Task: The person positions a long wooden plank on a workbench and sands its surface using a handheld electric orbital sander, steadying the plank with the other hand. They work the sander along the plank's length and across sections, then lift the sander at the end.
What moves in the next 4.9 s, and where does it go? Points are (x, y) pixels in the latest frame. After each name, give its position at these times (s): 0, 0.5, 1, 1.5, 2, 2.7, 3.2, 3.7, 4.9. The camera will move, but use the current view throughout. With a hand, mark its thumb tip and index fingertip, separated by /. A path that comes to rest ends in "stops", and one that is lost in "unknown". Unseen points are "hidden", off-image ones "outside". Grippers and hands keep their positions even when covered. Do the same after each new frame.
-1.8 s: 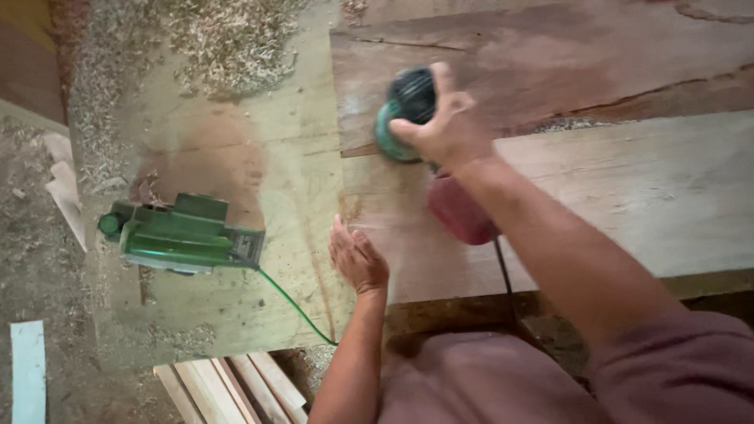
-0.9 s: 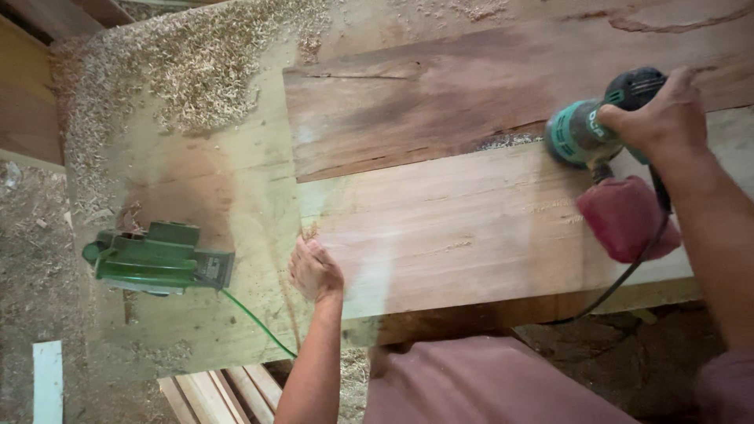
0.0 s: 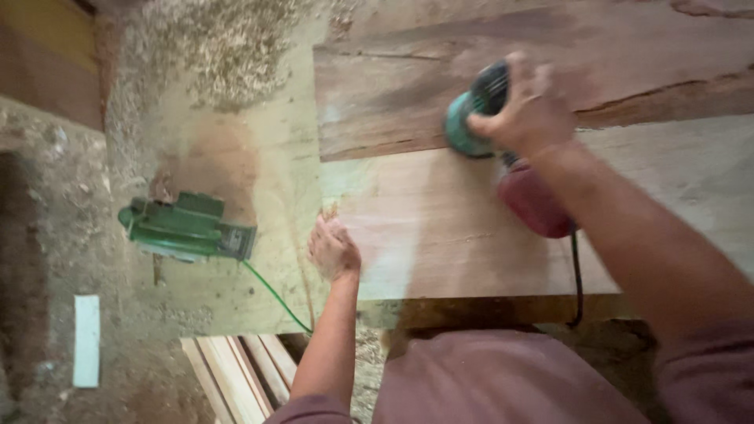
teal and black orbital sander with red dust bag: (490, 125) (507, 114) (372, 137) (367, 140) (543, 119) (540, 102) (391, 105) (341, 106) (590, 87)
left hand: (339, 222)/(319, 215) (353, 221)/(330, 216) (356, 222)/(327, 215) (337, 222)/(316, 213) (401, 169)/(378, 136) (400, 163)/(382, 136) (342, 189)/(311, 178) (334, 191)/(307, 182) (342, 186)/(315, 177)
right hand: (476, 125)/(517, 57) (499, 106)/(548, 35) (355, 142)/(368, 75) (344, 143)/(369, 75) (527, 106)/(594, 49) (527, 83)/(590, 23) (368, 104)/(395, 33) (319, 110)/(343, 37) (600, 75)/(658, 15)

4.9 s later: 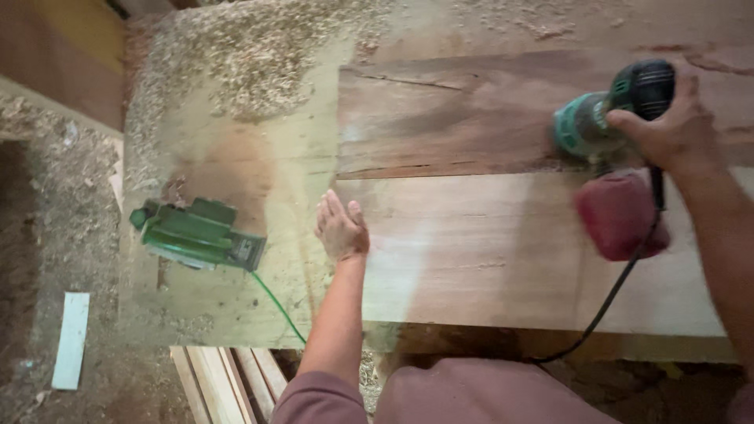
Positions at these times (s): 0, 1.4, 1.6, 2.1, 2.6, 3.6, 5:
teal and black orbital sander with red dust bag: (606, 130) (394, 76) (389, 78) (383, 90) (401, 126) (577, 146) (688, 163)
left hand: (354, 203)/(327, 191) (386, 209)/(351, 194) (386, 208)/(351, 194) (382, 210)/(354, 195) (368, 205)/(339, 191) (361, 204)/(341, 179) (430, 169)/(409, 137)
right hand: (616, 120)/(676, 69) (382, 63)/(406, 1) (381, 64)/outside (371, 82)/(396, 13) (394, 125)/(419, 55) (562, 142)/(610, 101) (679, 158)/outside

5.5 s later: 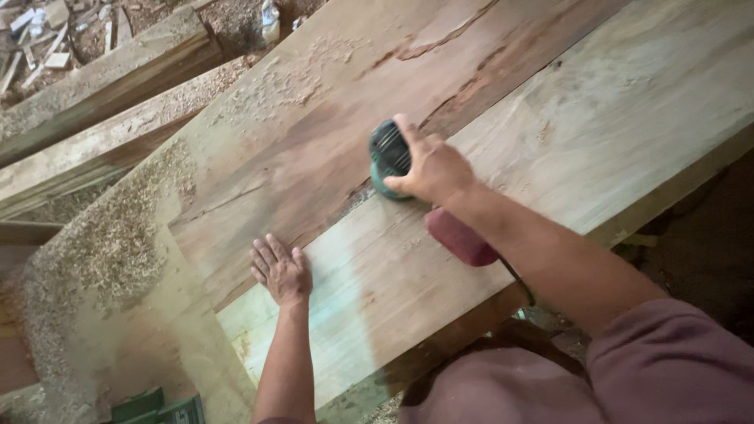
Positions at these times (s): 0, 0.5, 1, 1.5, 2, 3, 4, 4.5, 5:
teal and black orbital sander with red dust bag: (401, 170) (577, 64) (640, 44) (462, 126) (574, 47) (648, 2) outside outside outside
left hand: (297, 249)/(266, 236) (335, 217)/(297, 210) (339, 220)/(300, 209) (345, 210)/(308, 200) (327, 225)/(295, 214) (490, 158)/(472, 126) (490, 160)/(476, 130) (499, 159)/(484, 130) unknown
right hand: (389, 185)/(402, 114) (574, 59)/outside (640, 24)/(668, 7) (459, 142)/(477, 69) (567, 51)/outside (638, 10)/outside outside outside outside

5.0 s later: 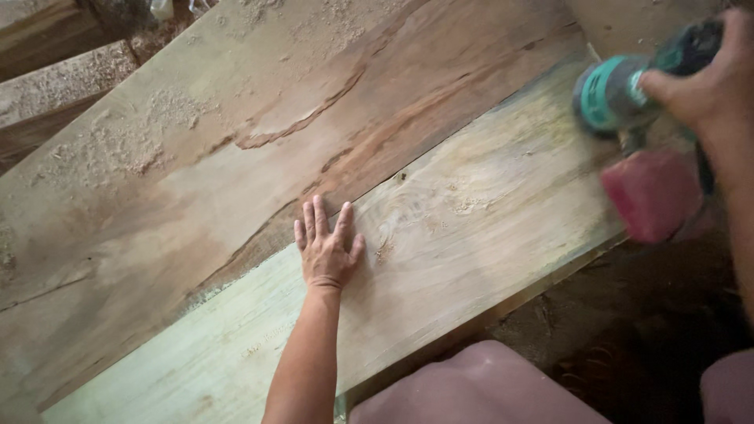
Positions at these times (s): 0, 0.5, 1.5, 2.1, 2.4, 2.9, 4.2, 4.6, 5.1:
teal and black orbital sander with red dust bag: (631, 97) (532, 167) (479, 156) (537, 154) (460, 208) (610, 113) (663, 146) (632, 108) (622, 78)
right hand: (649, 81)/(709, 33) (522, 183)/(568, 119) (466, 176)/(500, 106) (528, 165)/(579, 100) (441, 231)/(464, 161) (621, 103)/(681, 49) (675, 134)/(750, 91) (653, 92)/(713, 50) (636, 52)/(667, 30)

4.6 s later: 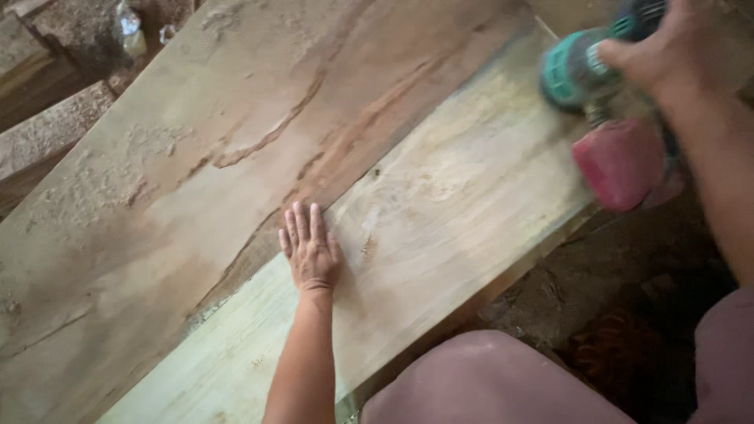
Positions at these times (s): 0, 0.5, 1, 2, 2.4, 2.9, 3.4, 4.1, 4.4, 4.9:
teal and black orbital sander with red dust bag: (596, 73) (582, 46) (456, 118) (449, 170) (436, 176) (422, 178) (383, 170) (396, 169) (322, 257) (392, 172)
left hand: (332, 233)/(313, 204) (336, 235)/(317, 206) (332, 232)/(315, 202) (238, 332)/(204, 314) (245, 332)/(213, 314) (250, 332)/(219, 314) (252, 329)/(221, 312) (254, 330)/(222, 313) (247, 330)/(216, 314) (247, 333)/(216, 317)
right hand: (613, 55)/(664, 4) (590, 18)/outside (444, 120)/(476, 51) (440, 165)/(472, 100) (433, 174)/(457, 108) (419, 175)/(435, 108) (374, 165)/(384, 100) (385, 158)/(397, 106) (311, 261)/(307, 202) (383, 163)/(393, 97)

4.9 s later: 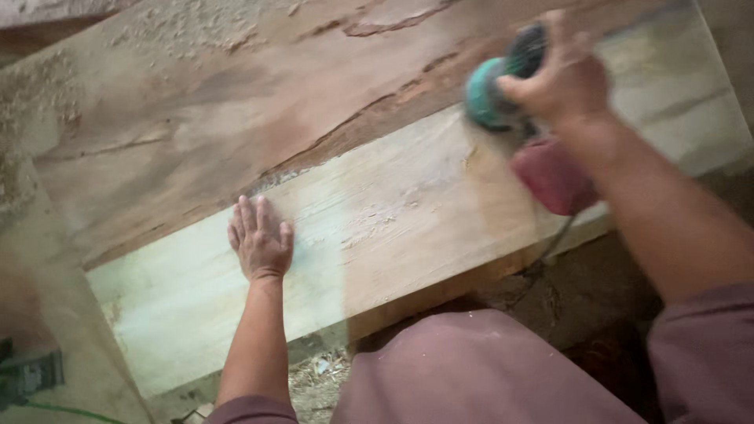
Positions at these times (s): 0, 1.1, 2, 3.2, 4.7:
teal and black orbital sander with red dust bag: (511, 94) (467, 176) (554, 144) (527, 169) (497, 167)
left hand: (286, 225)/(261, 198) (291, 219)/(267, 192) (293, 221)/(267, 196) (294, 224)/(269, 199) (284, 239)/(257, 215)
right hand: (507, 81)/(552, 14) (465, 191)/(497, 114) (558, 141)/(617, 77) (526, 179)/(573, 113) (490, 177)/(537, 112)

